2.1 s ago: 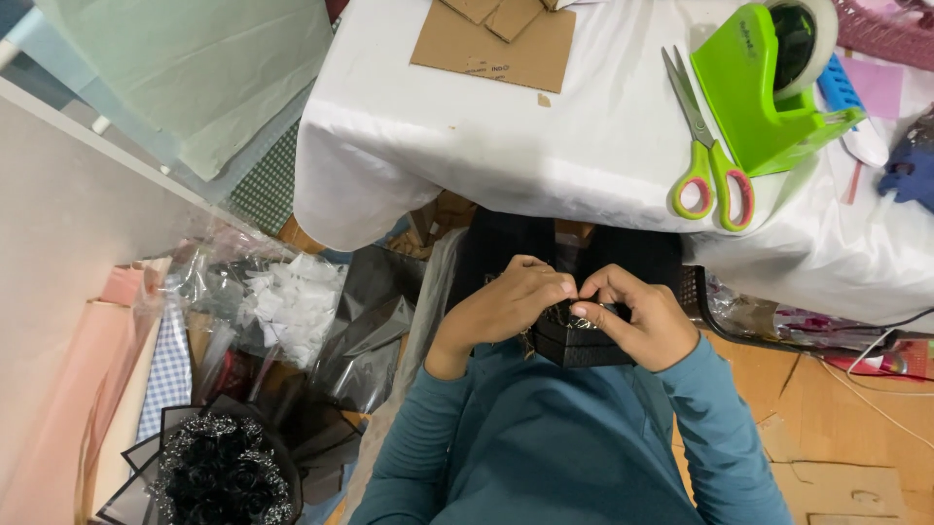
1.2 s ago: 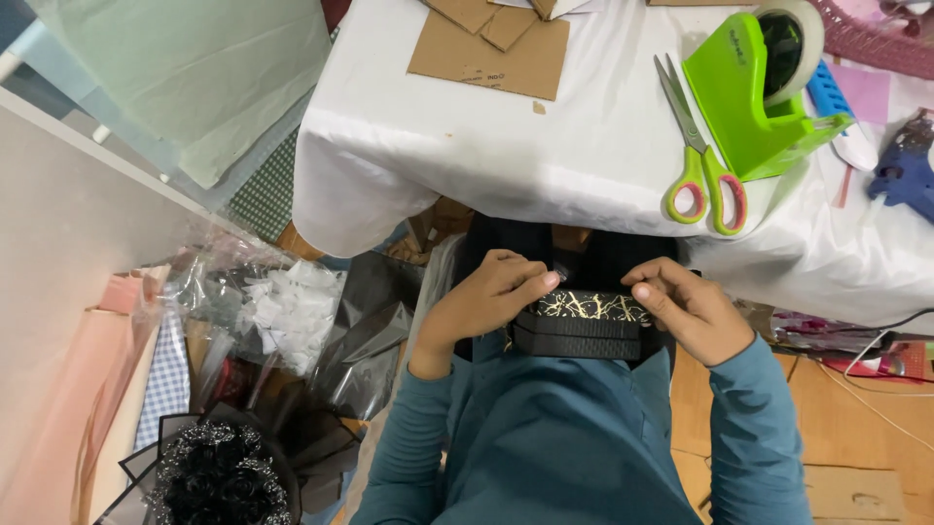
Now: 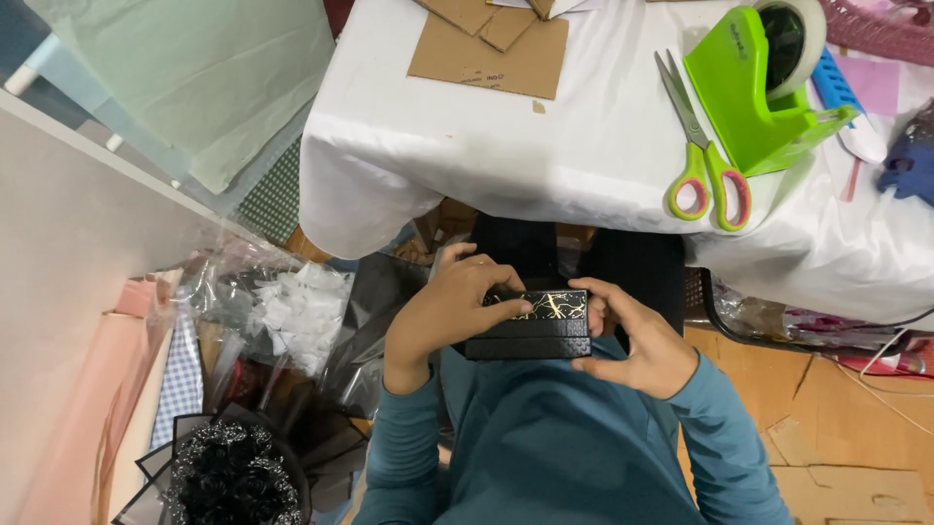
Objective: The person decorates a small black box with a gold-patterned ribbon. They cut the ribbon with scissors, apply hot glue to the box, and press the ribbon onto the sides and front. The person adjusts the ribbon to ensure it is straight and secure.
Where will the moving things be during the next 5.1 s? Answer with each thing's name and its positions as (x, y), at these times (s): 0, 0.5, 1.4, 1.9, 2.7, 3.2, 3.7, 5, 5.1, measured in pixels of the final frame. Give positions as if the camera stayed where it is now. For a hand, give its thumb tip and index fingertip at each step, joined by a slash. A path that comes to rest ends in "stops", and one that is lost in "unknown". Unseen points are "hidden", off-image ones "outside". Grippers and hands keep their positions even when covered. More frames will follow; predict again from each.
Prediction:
small black box: (531, 330) (525, 337) (548, 310) (573, 299) (580, 295) stops
gold-patterned black ribbon: (546, 306) (542, 312) (559, 309) (590, 291) (565, 320) (565, 320) (564, 320) (560, 320) (550, 319)
left hand: (529, 306)/(517, 301) (533, 314)/(521, 309) (546, 317)/(557, 311) (585, 307)/(595, 287) (584, 292)/(590, 265) (579, 295)/(584, 272) (574, 297)/(588, 274) (567, 299)/(585, 272) (558, 285)/(578, 264)
right hand: (577, 366)/(575, 283) (571, 373)/(566, 289) (612, 322)/(595, 263) (613, 289)/(622, 254) (596, 297)/(592, 295) (600, 302)/(601, 283) (620, 308)/(618, 275) (635, 298)/(605, 301) (800, 253)/(772, 237)

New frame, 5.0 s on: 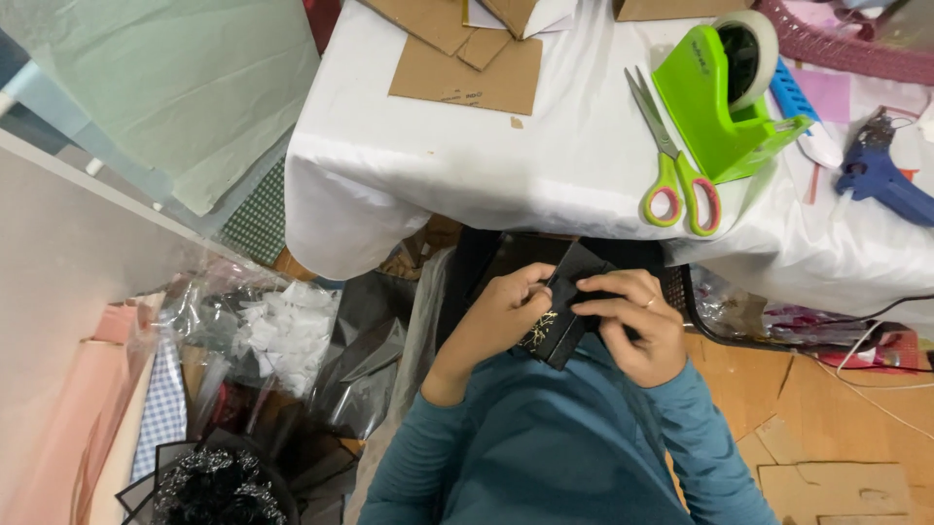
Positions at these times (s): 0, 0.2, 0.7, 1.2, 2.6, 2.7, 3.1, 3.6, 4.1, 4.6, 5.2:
blue hot glue gun: (879, 174) (879, 174) (870, 166) (894, 280) (619, 341) (621, 340) (627, 333) (640, 334) (915, 194) (908, 185) (893, 165)
left hand: (547, 305)/(564, 278) (537, 291)/(556, 270) (538, 289)/(570, 283) (540, 288)/(571, 286) (544, 296)/(574, 292) (543, 296)/(575, 293) (543, 294)/(575, 290) (542, 295)/(574, 292) (547, 292)/(576, 292) (543, 299)/(569, 278) (551, 295)/(575, 274)
right hand: (612, 301)/(583, 305) (763, 251)/(736, 237) (864, 196)/(900, 162) (892, 271)/(909, 246) (649, 347)/(661, 339) (653, 347)/(664, 338) (667, 342)/(678, 335) (674, 354)/(678, 326) (879, 218)/(892, 216) unknown

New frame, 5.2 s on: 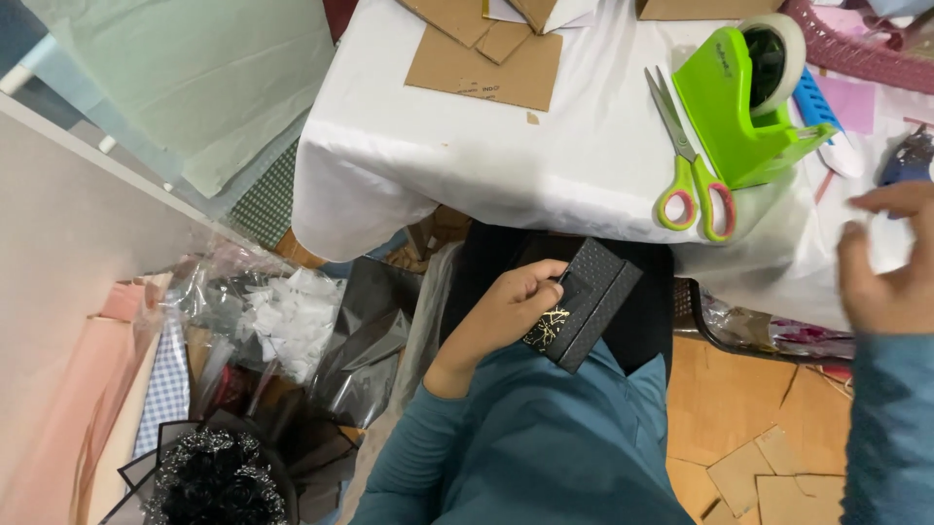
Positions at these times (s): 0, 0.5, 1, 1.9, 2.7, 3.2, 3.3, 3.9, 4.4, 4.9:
small black box: (579, 303) (584, 305) (587, 306) (587, 314) (590, 325) (589, 321) (590, 320) (591, 328) (589, 328) (583, 321)
gold-patterned black ribbon: (550, 324) (562, 314) (574, 295) (577, 302) (587, 317) (589, 324) (590, 323) (590, 322) (589, 325) (585, 309)
left hand: (557, 297)/(583, 277) (566, 278)/(594, 267) (583, 303)/(597, 270) (587, 310)/(601, 287) (588, 327)/(608, 310) (587, 328)/(611, 314) (589, 329)/(612, 315) (585, 327)/(610, 313) (586, 328)/(610, 313) (585, 313)/(607, 293)
right hand: (847, 228)/(849, 223) (617, 307)/(621, 302) (601, 333)/(601, 278) (597, 326)/(601, 269) (600, 302)/(618, 270) (621, 292)/(623, 274) (626, 289)/(623, 275) (591, 313)/(625, 277) (625, 286)/(625, 281) (622, 308)/(630, 263)

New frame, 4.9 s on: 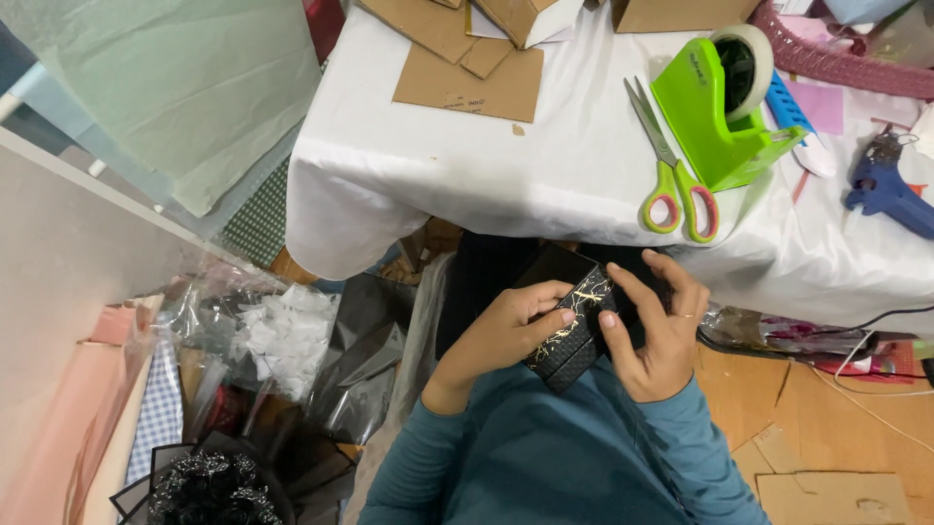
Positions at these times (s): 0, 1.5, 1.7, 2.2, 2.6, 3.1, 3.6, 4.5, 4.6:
small black box: (572, 324) (575, 322) (576, 322) (575, 323) (573, 318) (567, 304) (564, 290) stops
gold-patterned black ribbon: (574, 312) (576, 310) (578, 312) (572, 311) (561, 300) (560, 294) (557, 283) stops
left hand: (574, 316)/(594, 295) (573, 318)/(595, 297) (574, 319)/(598, 301) (572, 316)/(592, 297) (569, 307)/(584, 289) (556, 288)/(580, 280) (553, 295)/(565, 258) stops
right hand: (609, 309)/(615, 265) (622, 308)/(618, 274) (629, 307)/(623, 276) (649, 303)/(645, 292) (670, 286)/(685, 290) (679, 290)/(687, 293) (672, 289)/(665, 289) (662, 297)/(669, 321) (688, 292)/(667, 335)

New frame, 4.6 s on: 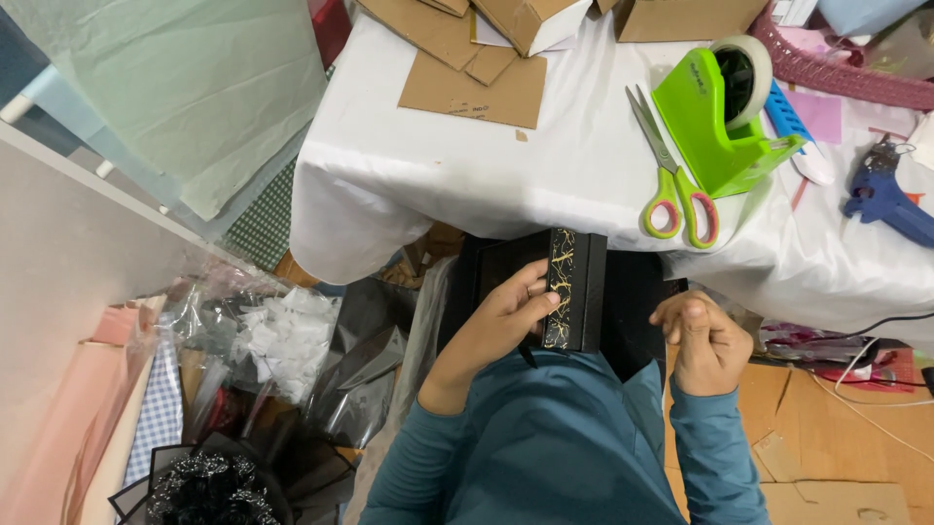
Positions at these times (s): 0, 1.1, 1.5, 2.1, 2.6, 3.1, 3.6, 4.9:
small black box: (566, 290) (569, 299) (559, 288) (556, 285) (556, 285) (556, 285) (562, 290) (580, 333)
gold-patterned black ribbon: (559, 284) (562, 294) (550, 286) (546, 282) (545, 283) (545, 282) (551, 285) (574, 318)
left hand: (555, 298)/(564, 258) (553, 305)/(580, 259) (543, 297)/(564, 251) (537, 295)/(554, 252) (536, 295)/(554, 251) (535, 296)/(554, 252) (549, 296)/(564, 254) (573, 319)/(596, 306)
right hand: (689, 294)/(668, 337) (599, 330)/(586, 318) (620, 328)/(632, 317) (637, 320)/(642, 309) (647, 314)/(651, 305) (666, 313)/(677, 298) (641, 314)/(669, 261) (598, 327)/(617, 273)

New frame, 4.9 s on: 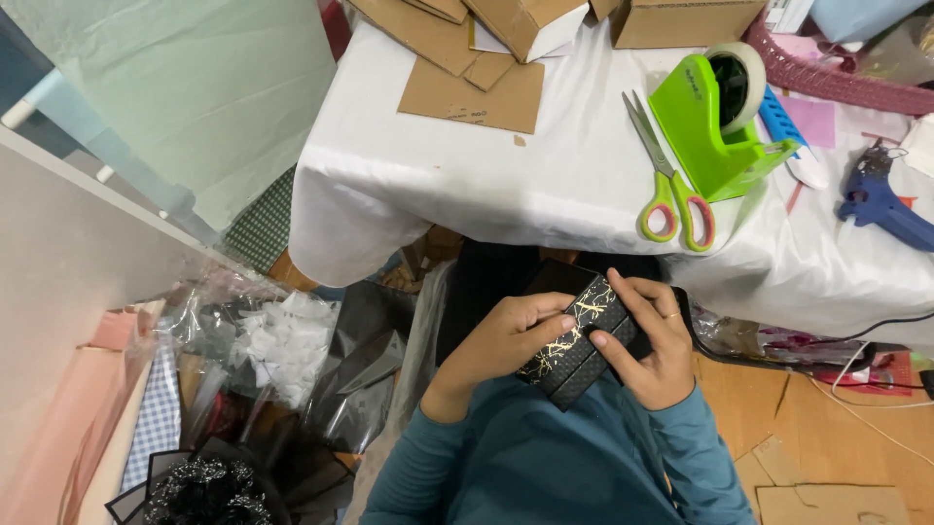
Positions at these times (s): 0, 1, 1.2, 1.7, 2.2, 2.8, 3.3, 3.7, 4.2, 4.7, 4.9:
small black box: (579, 335) (579, 336) (578, 331) (575, 329) (578, 319) (571, 323) (587, 297) (622, 286) (622, 290) (601, 292) (600, 293)
gold-patterned black ribbon: (574, 321) (576, 321) (567, 322) (569, 322) (569, 309) (577, 313) (584, 327) (629, 306) (632, 309) (623, 315) (619, 316)
left hand: (573, 321)/(596, 308) (573, 316)/(597, 300) (571, 311)/(594, 296) (571, 315)/(594, 296) (576, 301)/(594, 286) (572, 290)/(592, 283) (445, 245)/(468, 215) (502, 252)/(505, 216) (549, 309)/(555, 264) (595, 321)/(594, 308) (587, 320)/(587, 310)
right hand: (597, 330)/(616, 275) (595, 342)/(621, 269) (579, 353)/(578, 297) (601, 334)/(604, 274) (577, 380)/(631, 260) (564, 394)/(620, 260) (679, 348)/(707, 240) (734, 334)/(719, 261) (731, 331)/(714, 257) (688, 337)/(708, 243) (684, 339)/(703, 243)

